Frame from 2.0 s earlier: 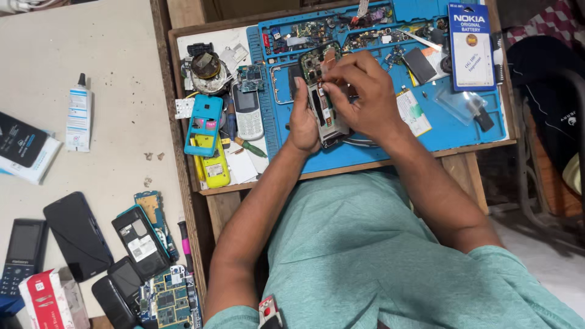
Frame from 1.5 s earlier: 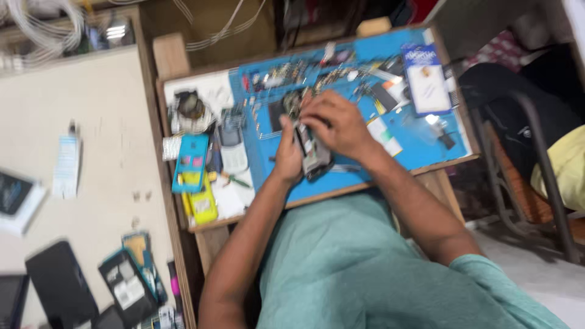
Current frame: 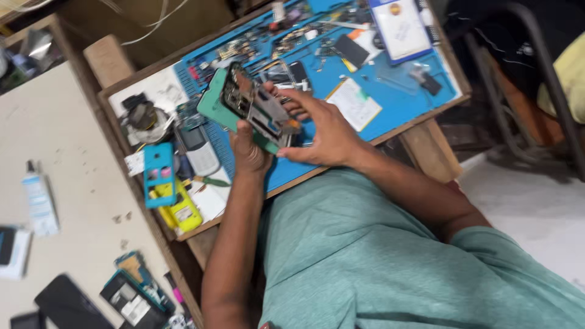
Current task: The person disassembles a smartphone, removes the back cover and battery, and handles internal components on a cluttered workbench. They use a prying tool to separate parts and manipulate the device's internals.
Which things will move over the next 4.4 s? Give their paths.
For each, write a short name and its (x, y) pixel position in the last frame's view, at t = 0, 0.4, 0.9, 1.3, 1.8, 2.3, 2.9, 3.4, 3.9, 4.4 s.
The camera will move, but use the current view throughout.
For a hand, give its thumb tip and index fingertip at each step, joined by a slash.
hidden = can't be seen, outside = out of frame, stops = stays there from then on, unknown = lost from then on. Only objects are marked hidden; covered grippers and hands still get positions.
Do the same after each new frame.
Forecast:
smartphone mid-frame chassis: (260, 108) (343, 56) (338, 116) (329, 117) (373, 61) (365, 67) (362, 70) (310, 139) (323, 152) (325, 156)
green-backed phone screen with flex cable: (224, 108) (243, 86) (398, 9) (407, 15) (387, 26) stops
curved metal tweezers: (313, 144) (313, 144) (313, 144) (313, 144) (313, 144) (310, 151) (277, 138) (257, 156) stops
left hand: (242, 127)/(253, 85) (233, 79)/(238, 58) outside (411, 1)/outside (307, 119)/(300, 89) (293, 158)/(300, 147) (267, 151)/(267, 135) (294, 120)/(298, 81) (320, 139)/(330, 111) (324, 142)/(334, 117)
right hand: (284, 156)/(282, 90) (345, 119)/(361, 58) (336, 141)/(345, 101) (333, 139)/(341, 105) (412, 86)/(368, 85) (413, 82)/(356, 89) (410, 86)/(352, 94) (338, 139)/(321, 144) (326, 102)/(319, 92) (321, 113)/(322, 104)

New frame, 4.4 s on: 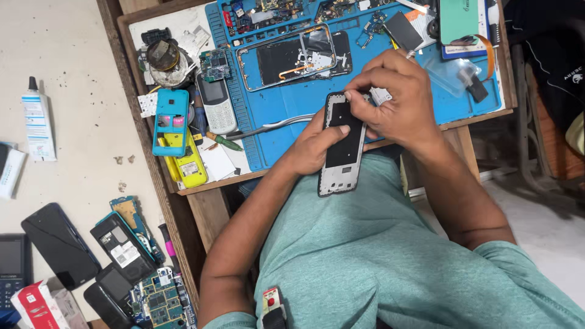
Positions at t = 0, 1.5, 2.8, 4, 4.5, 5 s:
left hand: (344, 128)/(359, 102) (346, 131)/(360, 108) (340, 128)/(356, 111) (341, 131)/(358, 112) (341, 130)/(360, 114) (339, 130)/(359, 105)
right hand: (350, 96)/(353, 86) (345, 99)/(349, 92) (351, 94)/(351, 87) (355, 97)/(353, 88) (350, 100)/(352, 89) (363, 94)/(351, 87)

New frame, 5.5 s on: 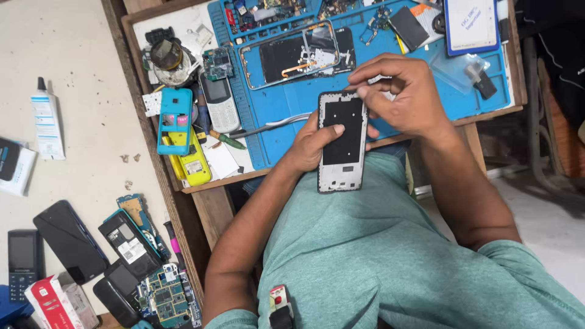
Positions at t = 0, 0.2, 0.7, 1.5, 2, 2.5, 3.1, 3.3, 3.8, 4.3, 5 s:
smartphone mid-frame chassis: (342, 141) (342, 142) (342, 139) (343, 142) (347, 142) (348, 142) (344, 141) (342, 140) (292, 103) (244, 69) (279, 88)
left hand: (341, 126)/(359, 100) (343, 126)/(360, 105) (343, 124)/(360, 104) (343, 129)/(337, 65) (348, 131)/(339, 66) (347, 131)/(339, 66) (343, 130)/(335, 68) (340, 126)/(332, 66) (234, 88)/(282, 42) (165, 72)/(213, 1) (203, 53)/(274, 8)
right hand: (361, 90)/(353, 80) (349, 91)/(352, 84) (351, 84)/(354, 82) (366, 85)/(354, 68) (350, 104)/(355, 80) (351, 101)/(350, 79) (353, 109)/(346, 79) (355, 106)/(348, 77) (312, 152)/(318, 87) (327, 177)/(328, 161) (303, 146)/(303, 66)

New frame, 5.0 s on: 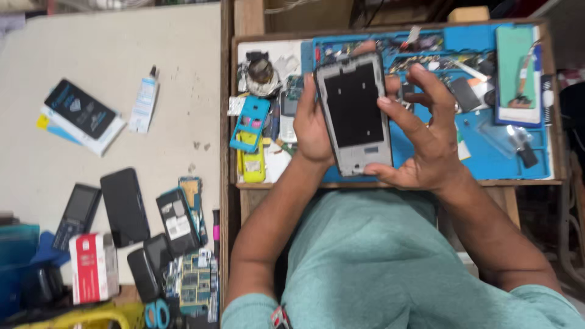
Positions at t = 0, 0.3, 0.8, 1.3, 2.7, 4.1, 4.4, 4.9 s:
smartphone mid-frame chassis: (354, 113) (333, 103) (333, 98) (330, 101) (118, 125) (330, 117) (321, 118) (312, 123)
left hand: (302, 73)/(366, 52) (286, 65)/(345, 58) (280, 66)/(341, 56) (274, 68)/(335, 61) (62, 174)/(65, 105) (278, 110)/(333, 84) (275, 121)/(320, 88) (269, 119)/(315, 93)
right hand: (360, 166)/(380, 99) (360, 172)/(371, 125) (373, 152)/(380, 137) (384, 147)/(394, 134) (270, 89)/(273, 78) unknown

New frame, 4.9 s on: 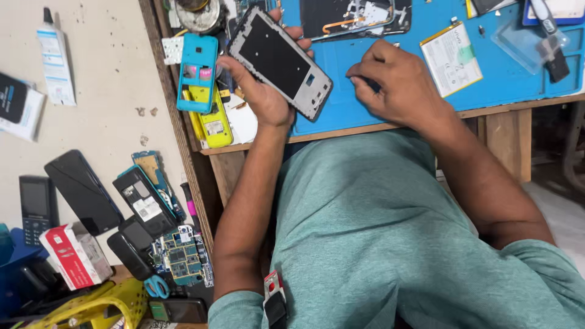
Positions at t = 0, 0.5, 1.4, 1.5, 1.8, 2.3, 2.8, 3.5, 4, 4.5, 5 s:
smartphone mid-frame chassis: (279, 63) (282, 62) (291, 67) (290, 70) (287, 72) (278, 64) (318, 71) (325, 72) stops
left hand: (220, 66)/(277, 17) (223, 60)/(279, 14) (248, 103)/(292, 35) (249, 105)/(291, 38) (254, 111)/(293, 43) (229, 85)/(284, 36) (284, 37)/(340, 36) (299, 35)/(343, 36) (307, 35)/(345, 39) (307, 39)/(342, 52) (309, 39)/(345, 48)
right hand: (354, 82)/(351, 74) (339, 86)/(338, 79) (337, 99)/(338, 97) (335, 105)/(335, 102) (330, 114)/(331, 114) (325, 120)/(325, 117) (309, 139)/(302, 137) (302, 137)/(298, 134) (296, 131)/(296, 125) (300, 136)/(299, 132) (299, 138)/(298, 136)

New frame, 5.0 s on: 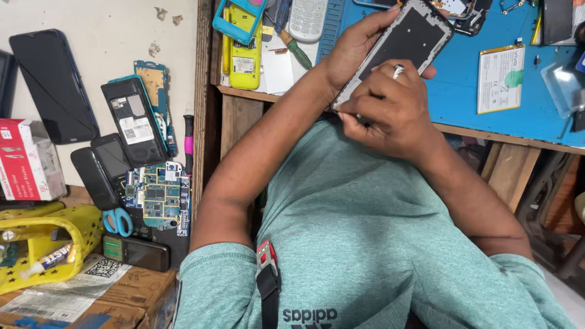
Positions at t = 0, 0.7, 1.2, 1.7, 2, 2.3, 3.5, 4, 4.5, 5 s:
right hand: (343, 111)/(345, 108) (343, 113)/(344, 111) (351, 96)/(356, 94) (365, 80)/(371, 75) (343, 112)/(343, 108) (349, 111)/(346, 105) (344, 110)/(342, 104) (344, 108)/(347, 102) (349, 99)/(349, 94) (347, 106)/(345, 100)

